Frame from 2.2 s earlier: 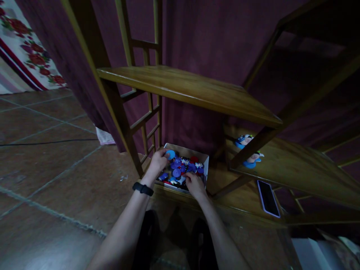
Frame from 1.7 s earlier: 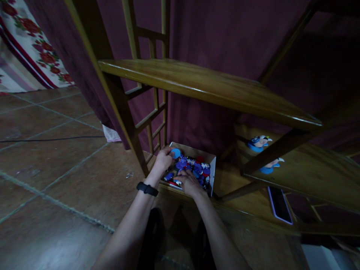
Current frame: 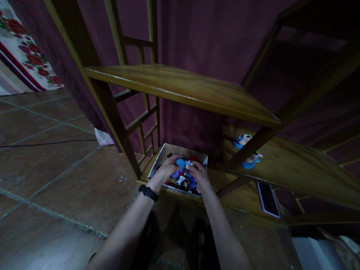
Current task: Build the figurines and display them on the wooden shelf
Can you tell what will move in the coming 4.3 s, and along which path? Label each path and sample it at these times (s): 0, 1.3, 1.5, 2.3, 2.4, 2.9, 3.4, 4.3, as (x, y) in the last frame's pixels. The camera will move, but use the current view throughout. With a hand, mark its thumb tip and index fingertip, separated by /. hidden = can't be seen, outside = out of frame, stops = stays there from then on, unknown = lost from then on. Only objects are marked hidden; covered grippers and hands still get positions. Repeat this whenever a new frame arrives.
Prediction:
light blue round figurine base: (181, 163) (184, 164) (184, 164) (187, 166) (187, 166) (187, 169) (187, 165) (185, 167)
left hand: (182, 168)/(184, 158) (188, 168)/(184, 162) (187, 167)/(183, 164) (189, 167)/(186, 166) (189, 168)/(185, 166) (186, 170)/(183, 167) (189, 168)/(186, 167) (184, 166)/(183, 163)

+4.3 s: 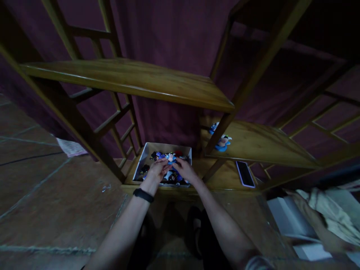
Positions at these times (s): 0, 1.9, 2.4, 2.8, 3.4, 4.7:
light blue round figurine base: (170, 163) (164, 168) (158, 166) (167, 168) (169, 167) hidden
small white and blue figurine: (170, 157) (169, 165) (163, 162) (169, 164) (175, 166) (181, 165)
left hand: (169, 162)/(167, 160) (171, 172)/(166, 167) (166, 169)/(162, 163) (170, 171)/(165, 165) (174, 171)/(173, 164) (171, 171)/(178, 165)
right hand: (173, 165)/(171, 160) (182, 164)/(181, 161) (182, 163)/(180, 158) (185, 167)/(185, 161) (176, 171)/(177, 163) (181, 170)/(181, 164)

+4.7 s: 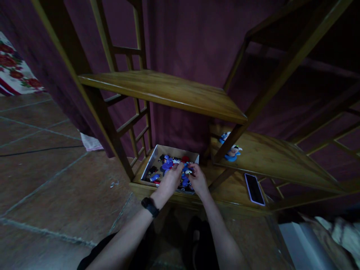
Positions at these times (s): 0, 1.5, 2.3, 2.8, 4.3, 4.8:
light blue round figurine base: hidden hidden hidden (182, 169) (179, 202) (182, 225)
small white and blue figurine: (188, 170) (191, 173) (190, 171) (187, 167) (180, 197) (183, 219)
left hand: (178, 174)/(185, 169) (185, 181)/(190, 176) (185, 176)/(189, 171) (189, 171)/(186, 169) (184, 204)/(179, 196) (192, 228)/(185, 216)
right hand: (188, 175)/(188, 169) (190, 178)/(191, 171) (191, 176)/(188, 169) (189, 172)/(188, 166) (185, 201)/(183, 195) (191, 225)/(188, 217)

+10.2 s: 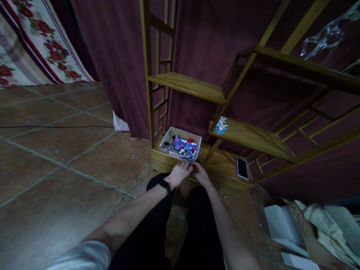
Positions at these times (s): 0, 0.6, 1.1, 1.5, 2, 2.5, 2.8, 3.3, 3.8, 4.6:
left hand: (188, 170)/(193, 168) (189, 171)/(192, 168) (190, 172)/(193, 168) (189, 171)/(194, 167) (193, 169)/(191, 165) stops
right hand: (191, 173)/(191, 165) (192, 174)/(190, 165) (193, 174)/(190, 165) (193, 173)/(191, 165) (194, 167)/(194, 165) (193, 167)/(193, 166) (192, 167)/(192, 167) (191, 168)/(192, 166) (192, 168)/(192, 167) (195, 165)/(194, 165)

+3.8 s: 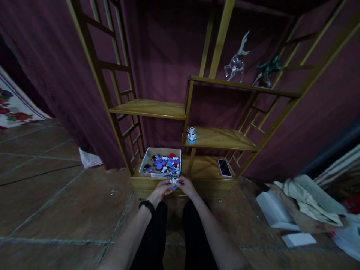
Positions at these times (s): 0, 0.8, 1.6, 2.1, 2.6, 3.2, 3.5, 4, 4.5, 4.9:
right hand: (176, 184)/(176, 183) (178, 181)/(177, 181) (181, 182)/(180, 177) (181, 183)/(179, 178) (182, 182)/(180, 176) (182, 181)/(180, 179) stops

